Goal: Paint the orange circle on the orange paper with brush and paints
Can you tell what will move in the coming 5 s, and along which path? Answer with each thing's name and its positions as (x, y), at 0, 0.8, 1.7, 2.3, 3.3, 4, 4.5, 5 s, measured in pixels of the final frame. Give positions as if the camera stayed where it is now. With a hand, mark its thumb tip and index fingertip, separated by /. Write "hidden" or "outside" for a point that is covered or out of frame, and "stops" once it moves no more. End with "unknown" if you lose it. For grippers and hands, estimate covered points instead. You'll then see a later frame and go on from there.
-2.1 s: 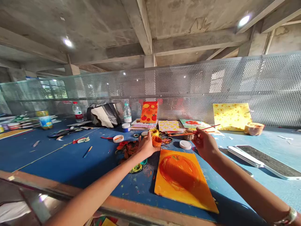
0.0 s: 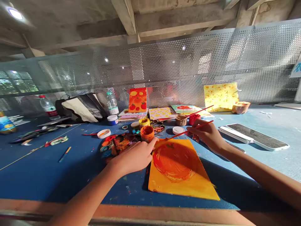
red-handled flat paintbrush: (189, 131) (196, 129) (210, 126) (207, 126) (208, 126) (214, 124) stops
right hand: (187, 128)/(194, 131) (195, 124)/(203, 127) (201, 122)/(215, 126) (202, 124)/(213, 126) (203, 124)/(214, 125) (204, 122)/(220, 124) (209, 123)/(221, 124) (209, 124)/(221, 124)

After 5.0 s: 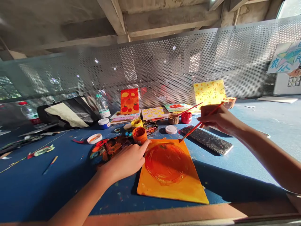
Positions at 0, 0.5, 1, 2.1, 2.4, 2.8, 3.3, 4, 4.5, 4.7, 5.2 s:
red-handled flat paintbrush: (201, 122) (204, 123) (200, 127) (207, 127) (204, 126) (207, 112) (209, 110) (189, 116) (176, 137) (171, 145) (168, 151)
orange paint jar: (140, 136) (140, 136) (140, 136) (140, 136) (140, 136) (140, 136) (139, 136) (142, 134) (147, 132) (149, 133) (149, 134)
left hand: (138, 156)/(148, 144) (139, 155)/(148, 144) (139, 155)/(149, 144) (139, 154)/(149, 143) (139, 154)/(148, 142) (142, 153)/(150, 140) (138, 136)/(138, 125) (144, 139)/(137, 119) (147, 138)/(143, 119) (150, 141)/(146, 119) (150, 140)/(147, 118)
right hand: (198, 122)/(209, 121) (200, 122)/(213, 120) (193, 125)/(206, 124) (202, 123)/(215, 121) (202, 124)/(213, 122) (198, 110)/(209, 114) (202, 105)/(213, 111) (188, 120)/(188, 119) (176, 140)/(169, 140) (172, 148)/(161, 148) (172, 157)/(162, 154)

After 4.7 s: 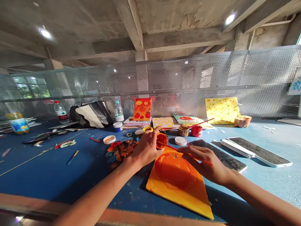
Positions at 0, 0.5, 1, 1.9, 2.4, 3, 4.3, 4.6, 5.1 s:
red-handled flat paintbrush: (183, 154) (180, 159) (178, 157) (264, 189) (256, 202) (269, 193) (250, 181) (250, 182) (248, 199)
orange paint jar: (161, 141) (161, 141) (160, 141) (152, 143) stops
left hand: (161, 148)/(160, 127) (162, 147)/(161, 126) (161, 147)/(157, 126) (158, 167)/(168, 163) outside/(178, 202) (176, 225)/(178, 198) outside/(176, 197) (176, 224)/(175, 197) (175, 224)/(175, 198)
right hand: (185, 156)/(174, 155) (184, 165)/(174, 161) (188, 167)/(176, 163) (262, 183)/(261, 188) (258, 197)/(260, 206) (261, 192)/(270, 199) (244, 175)/(256, 187) (245, 173)/(256, 185) (246, 198)/(254, 210)

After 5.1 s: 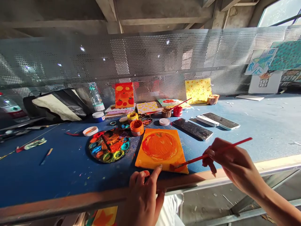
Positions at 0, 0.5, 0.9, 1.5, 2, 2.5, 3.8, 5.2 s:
red-handled flat paintbrush: (210, 154) (213, 156) (228, 158) (240, 157) (219, 164) (215, 167) hidden (137, 132)
left hand: (160, 187)/(160, 169) (160, 186)/(159, 169) (162, 186)/(160, 169) (161, 187)/(158, 166) (149, 187)/(148, 168) (146, 183)/(143, 166) (146, 188)/(145, 168) (138, 135)/(131, 114)
right hand: (209, 154)/(213, 161) (209, 159)/(212, 164) (223, 156)/(225, 166) (235, 155)/(236, 162) (213, 162)/(211, 170) (206, 164)/(207, 176) unknown

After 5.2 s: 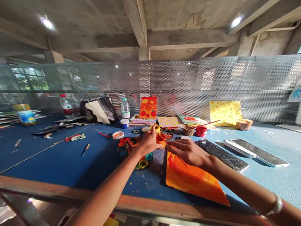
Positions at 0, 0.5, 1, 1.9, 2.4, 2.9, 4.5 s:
red-handled flat paintbrush: (168, 143) (235, 194) (218, 213) (210, 213) (219, 212) (228, 214) (229, 213)
left hand: (161, 146)/(157, 125) (157, 160)/(163, 146) (160, 174)/(170, 157) (162, 173)/(173, 158) (161, 173)/(172, 156) (162, 172)/(173, 155) (164, 170)/(174, 153)
right hand: (172, 145)/(171, 151) (228, 190)/(221, 189) (212, 206)/(205, 207) (203, 205)/(198, 207) (210, 204)/(204, 210) (215, 203)/(210, 207) (209, 201)/(208, 211)

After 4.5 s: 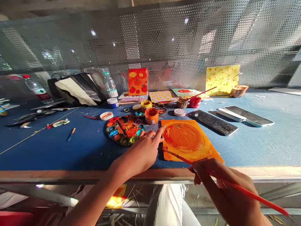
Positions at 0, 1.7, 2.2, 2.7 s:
red-handled flat paintbrush: (214, 175) (228, 176) (225, 170) (228, 166)
right hand: (196, 167)/(194, 175) (210, 172)/(208, 181) (207, 166)/(206, 173) (226, 163)/(231, 175)

